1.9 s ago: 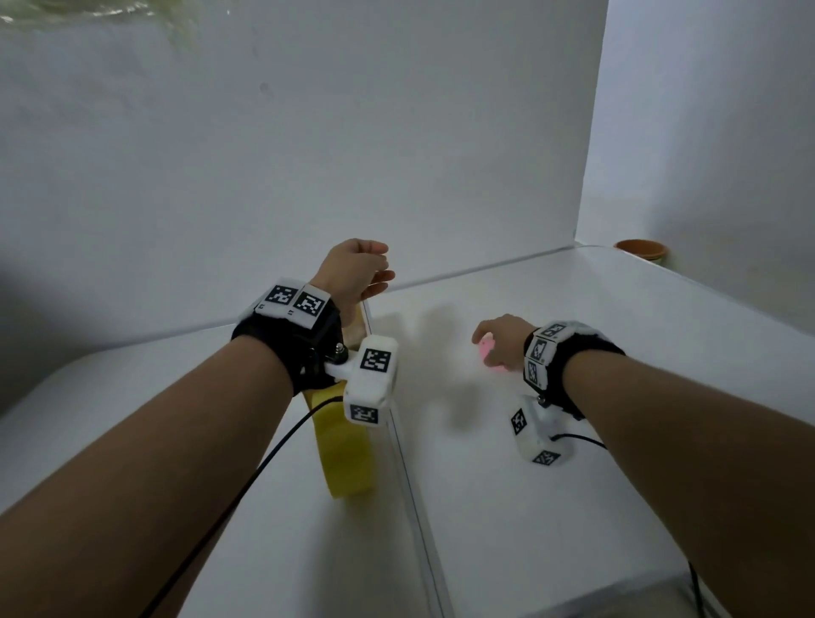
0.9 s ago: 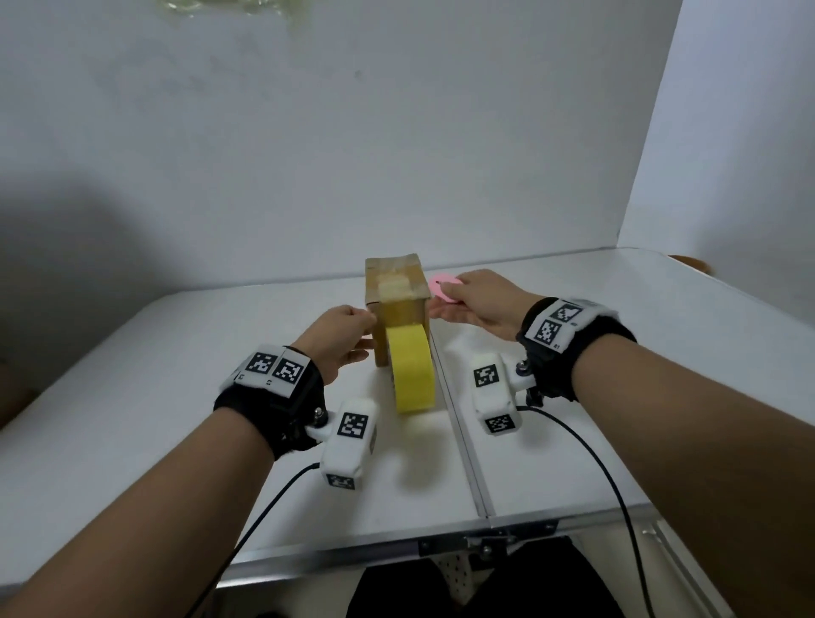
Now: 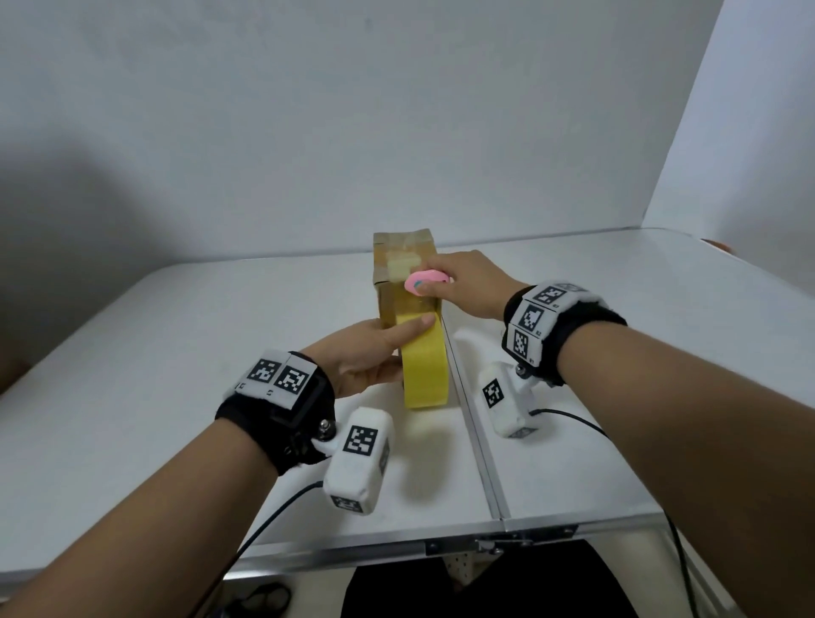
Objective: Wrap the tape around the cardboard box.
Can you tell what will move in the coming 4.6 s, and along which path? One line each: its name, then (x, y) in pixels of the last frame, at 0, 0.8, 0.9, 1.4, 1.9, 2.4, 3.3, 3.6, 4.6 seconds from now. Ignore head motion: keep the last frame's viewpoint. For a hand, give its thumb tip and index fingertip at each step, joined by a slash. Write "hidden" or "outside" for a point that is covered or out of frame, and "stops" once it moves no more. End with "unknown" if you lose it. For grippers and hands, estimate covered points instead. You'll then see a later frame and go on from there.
small pink cutter: (427, 282) (422, 291) (422, 291) (415, 300) (409, 298) (404, 306) (422, 308) (423, 307) (412, 259)
yellow tape roll: (423, 361) (416, 363) (416, 364) (409, 372) (411, 373) (410, 373) (410, 372) (408, 372) (343, 350)
cardboard box: (404, 274) (404, 274) (404, 274) (404, 274) (404, 274) (404, 274) (394, 279) (393, 278) (404, 291)
left hand: (431, 318)/(432, 331) (426, 332)/(434, 325) (426, 332)/(434, 326) (424, 328)/(427, 330) (424, 329)/(428, 333) (425, 331)/(426, 333) (426, 329)/(431, 333) (427, 330)/(431, 334) (344, 296)/(337, 278)
right hand: (418, 284)/(421, 282) (415, 296)/(432, 296) (415, 295)/(431, 295) (412, 301)/(423, 297) (407, 302)/(422, 299) (402, 311)/(420, 311) (420, 302)/(434, 300) (424, 301)/(444, 303) (414, 261)/(420, 270)

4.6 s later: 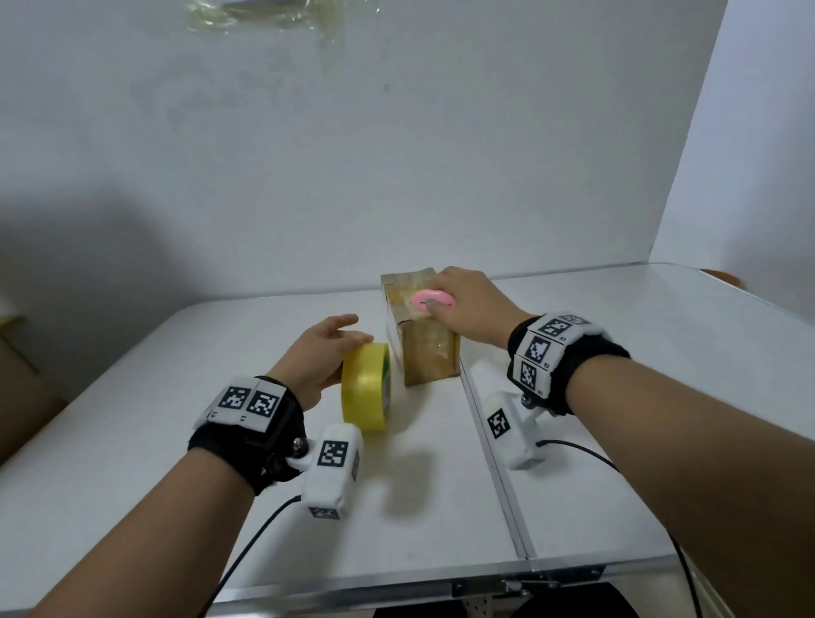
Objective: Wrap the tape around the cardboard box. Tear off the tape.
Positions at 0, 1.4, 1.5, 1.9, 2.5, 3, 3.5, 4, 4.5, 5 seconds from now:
small pink cutter: (432, 299) (412, 302) stops
yellow tape roll: (367, 386) (355, 351) (355, 352) (354, 351) (354, 349) (356, 352) (356, 350) (354, 348) (332, 363) (385, 386)
left hand: (367, 334)/(360, 317) (410, 306)/(381, 304) (405, 308)/(386, 301) (411, 319)/(376, 315) (403, 318)/(388, 303) (410, 341)/(396, 315) (386, 333)/(416, 306) (388, 325)/(401, 286) (343, 314)/(340, 302) (395, 328)/(406, 309)
right hand: (434, 301)/(438, 309) (422, 326)/(429, 301) (422, 330)/(432, 300) (416, 335)/(434, 302) (427, 358)/(432, 303) (425, 361)/(433, 309) (433, 356)/(431, 306) (433, 357)/(430, 305) (428, 354)/(426, 304) (460, 308)/(452, 299)

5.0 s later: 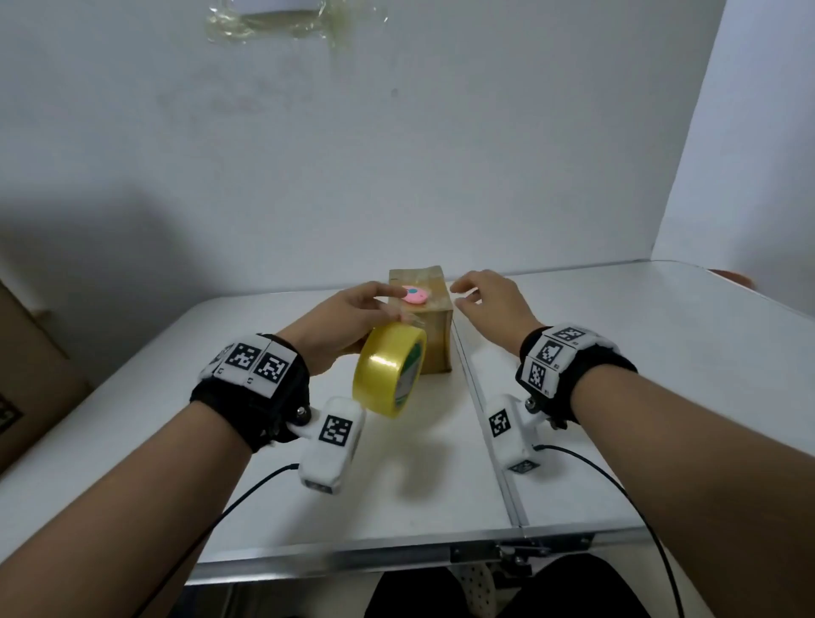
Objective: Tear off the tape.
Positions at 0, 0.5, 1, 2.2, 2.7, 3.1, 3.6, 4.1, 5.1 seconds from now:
yellow tape roll: (390, 368) (489, 362) (516, 368) (521, 366) stops
left hand: (399, 314)/(410, 297) (482, 312)/(481, 291) (509, 321)/(499, 301) (513, 322)/(498, 308) (496, 314)/(488, 301) (495, 316)/(503, 313) (501, 317)/(505, 312) (502, 313)/(497, 318) (503, 325)/(497, 330)
right hand: (461, 298)/(453, 290) (480, 311)/(487, 319) (510, 323)/(518, 325) (512, 307)/(515, 312) (517, 313)/(511, 314) (516, 315)/(516, 298) (516, 323)/(510, 315) (514, 319)/(512, 323) (507, 343)/(514, 326)

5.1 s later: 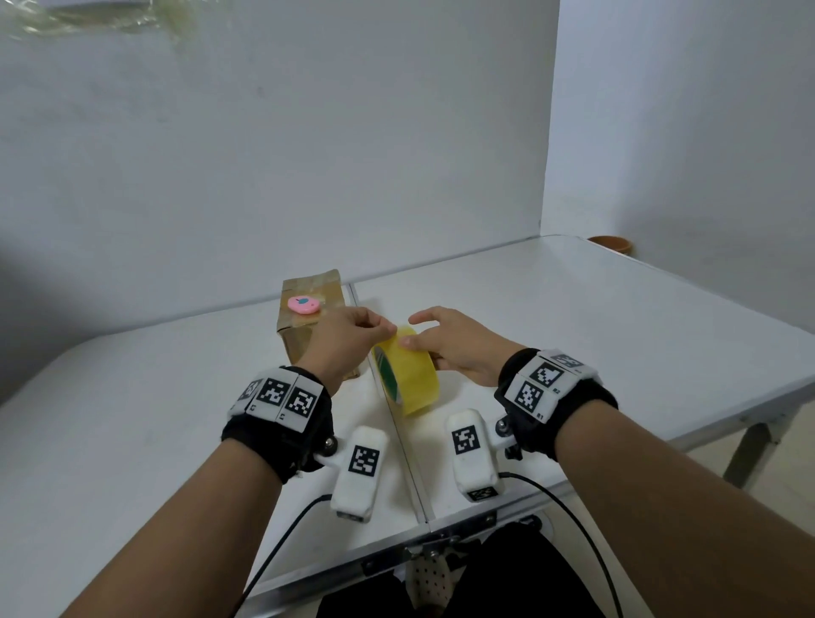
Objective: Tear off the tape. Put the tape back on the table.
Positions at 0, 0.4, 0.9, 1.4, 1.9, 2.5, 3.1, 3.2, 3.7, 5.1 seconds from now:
small pink cutter: (304, 305) (304, 305) (304, 305) (304, 305) (304, 305) (304, 305) (288, 302) (286, 302) (291, 297) hidden
yellow tape roll: (406, 371) (413, 377) (410, 388) (435, 331) (436, 297) (427, 298) (427, 298) (427, 298) (427, 298) (449, 304)
left hand: (394, 324)/(390, 329) (402, 338)/(404, 346) (401, 350)/(401, 345) (374, 275)/(359, 284) (375, 247)/(373, 253) (313, 248)/(320, 253) (199, 291)/(222, 289) (194, 296)/(216, 293) (212, 287)/(233, 284) (420, 275)/(427, 271)
right hand: (398, 342)/(408, 322) (404, 342)/(402, 355) (394, 335)/(401, 361) (415, 323)/(439, 329) (442, 303)/(437, 299) (385, 286)/(386, 263) (288, 300)/(307, 290) (291, 303)/(308, 294) (297, 299)/(300, 283) (440, 296)/(452, 298)

